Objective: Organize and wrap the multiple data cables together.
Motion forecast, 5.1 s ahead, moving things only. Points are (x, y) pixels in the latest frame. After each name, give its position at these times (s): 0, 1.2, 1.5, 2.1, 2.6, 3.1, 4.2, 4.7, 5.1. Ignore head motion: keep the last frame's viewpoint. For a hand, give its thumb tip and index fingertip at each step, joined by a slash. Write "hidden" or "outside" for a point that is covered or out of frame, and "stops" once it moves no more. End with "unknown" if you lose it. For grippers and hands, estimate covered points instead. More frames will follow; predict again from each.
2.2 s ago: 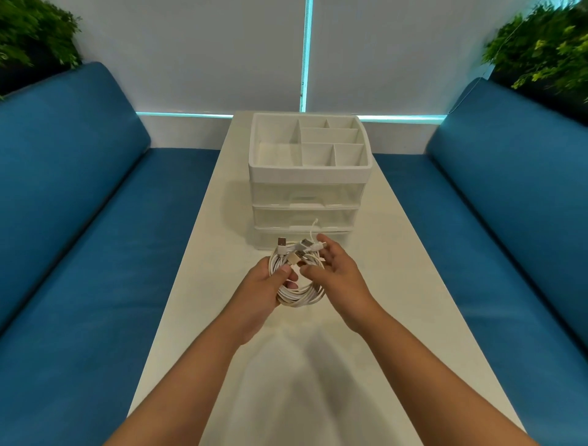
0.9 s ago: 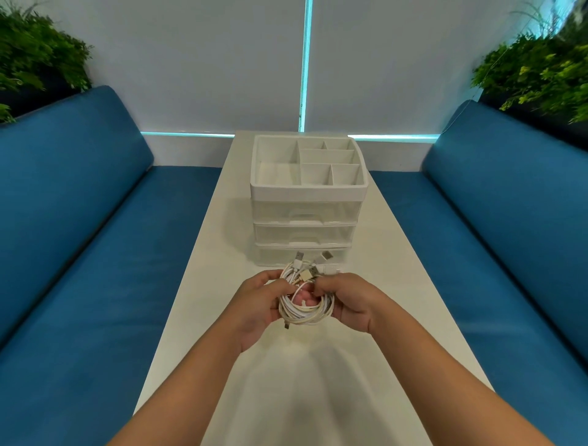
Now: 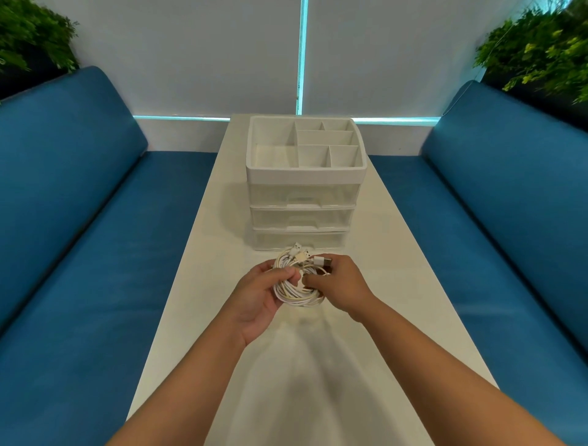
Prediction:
coiled bundle of white data cables: (300, 277) (303, 288) (305, 288) (310, 272) (283, 271) (295, 273) (294, 271) (300, 289) (296, 275)
left hand: (293, 272)/(292, 262) (278, 260)/(280, 260) (272, 273)/(281, 274) (313, 283)/(315, 245) (272, 255)/(284, 270) (285, 261)/(302, 274) (262, 231)/(282, 256) (306, 223)/(304, 273) (271, 246)/(285, 258)
right hand: (305, 282)/(301, 274) (315, 279)/(305, 271) (317, 281)/(316, 285) (311, 263)/(312, 264) (313, 255)/(319, 268) (302, 272)/(295, 271) (294, 266)/(290, 262) (306, 271)/(301, 278) (286, 248)/(296, 245)

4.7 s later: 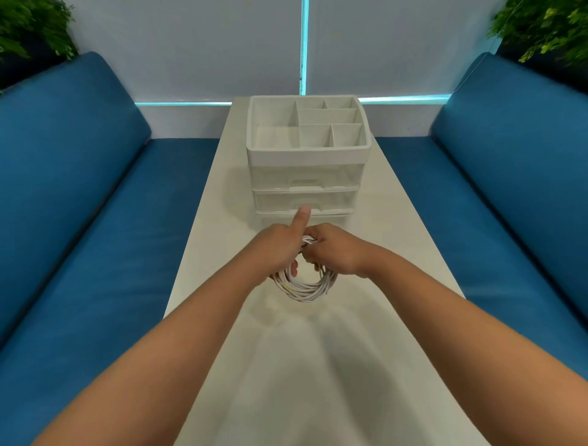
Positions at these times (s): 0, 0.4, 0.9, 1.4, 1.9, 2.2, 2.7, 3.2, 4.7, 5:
coiled bundle of white data cables: (303, 270) (298, 257) (305, 256) (308, 257) (300, 252) (297, 249) (303, 252) (298, 253) (304, 244) (305, 245)
left hand: (308, 205)/(307, 255) (273, 229)/(288, 241) (280, 238)/(298, 243) (299, 195)/(304, 231) (273, 206)/(288, 240) (264, 204)/(288, 234) (292, 247)/(297, 234) (290, 241)/(290, 231) (281, 209)/(316, 228) (287, 211)/(312, 236)
right hand: (309, 253)/(303, 260) (287, 230)/(298, 227) (295, 214)/(298, 232) (299, 209)/(300, 226) (312, 218)/(288, 234) (301, 234)/(286, 236) (314, 232)/(297, 238) (295, 233)/(300, 248) (314, 204)/(310, 225) (305, 200)/(302, 227)

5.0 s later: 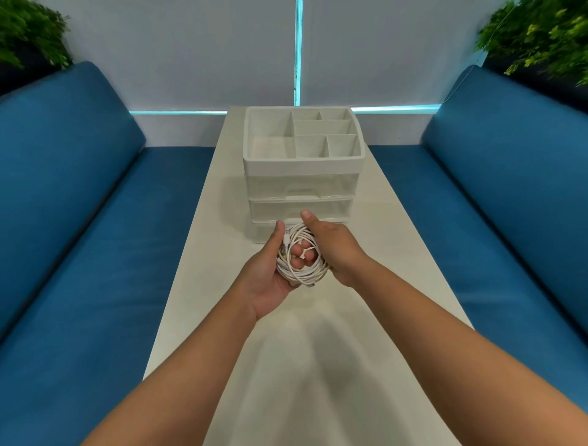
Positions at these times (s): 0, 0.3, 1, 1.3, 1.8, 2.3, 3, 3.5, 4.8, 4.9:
coiled bundle of white data cables: (302, 255) (304, 255) (296, 247) (297, 238) (308, 255) (311, 254) (295, 236) (295, 235) (301, 231) (303, 233)
left hand: (284, 221)/(309, 246) (280, 222)/(299, 247) (278, 205)/(290, 239) (281, 211)/(295, 227) (292, 207)/(320, 238) (282, 210)/(309, 252) (268, 211)/(293, 231) (269, 205)/(299, 229) (278, 212)/(294, 220) (282, 211)/(292, 216)
right hand: (302, 210)/(299, 237) (298, 210)/(303, 233) (299, 204)/(292, 228) (309, 198)/(300, 221) (292, 214)/(304, 238) (291, 210)/(299, 222) (300, 210)/(300, 226) (300, 204)/(300, 220) (324, 205)/(313, 218) (324, 207)/(315, 219)

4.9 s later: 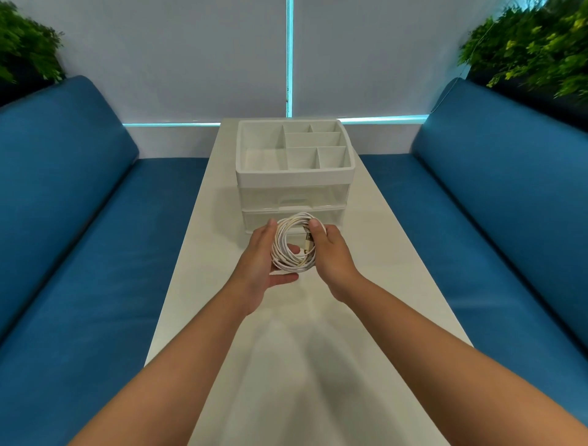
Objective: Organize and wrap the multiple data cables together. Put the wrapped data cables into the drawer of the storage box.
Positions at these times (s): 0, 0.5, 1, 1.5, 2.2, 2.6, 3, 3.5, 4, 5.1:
coiled bundle of white data cables: (296, 243) (285, 250) (271, 248) (249, 245) (224, 240) (227, 239) (234, 241) (283, 192) (295, 214) (290, 206)
clear plastic drawer: (294, 218) (294, 218) (294, 218) (294, 218) (290, 220) (296, 240) (301, 249) stops
left hand: (275, 222)/(285, 226) (272, 235)/(278, 233) (261, 236)/(268, 233) (237, 238)/(246, 233) (213, 240)/(222, 234) (211, 238)/(222, 233) (216, 237)/(227, 231) (273, 193)/(281, 193) (284, 234)/(288, 236) (279, 210)/(284, 204)
right hand: (316, 217)/(308, 229) (309, 236)/(293, 239) (293, 247)/(285, 236) (302, 230)/(297, 233) (296, 219)/(292, 223) (298, 251)/(295, 252) (300, 268)/(298, 267) (307, 187)/(299, 196) (316, 229)/(309, 231) (317, 222)/(320, 208)

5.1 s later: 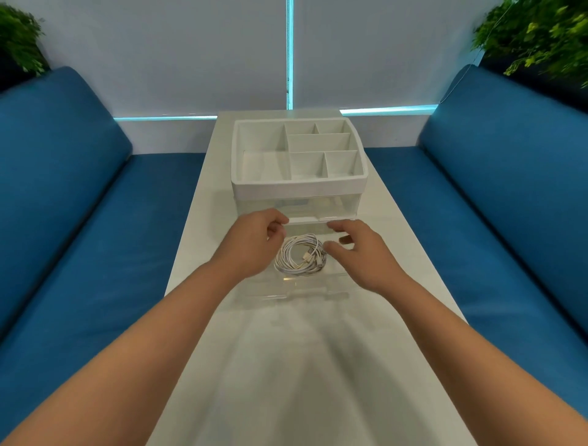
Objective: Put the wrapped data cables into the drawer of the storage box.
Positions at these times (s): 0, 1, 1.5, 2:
clear plastic drawer: (302, 268) (299, 248) (300, 233) (301, 233)
left hand: (282, 227)/(287, 219) (283, 179)/(280, 181) stops
right hand: (326, 241)/(328, 223) (321, 251)/(360, 228) (314, 229)/(349, 209) (328, 231)/(349, 214)

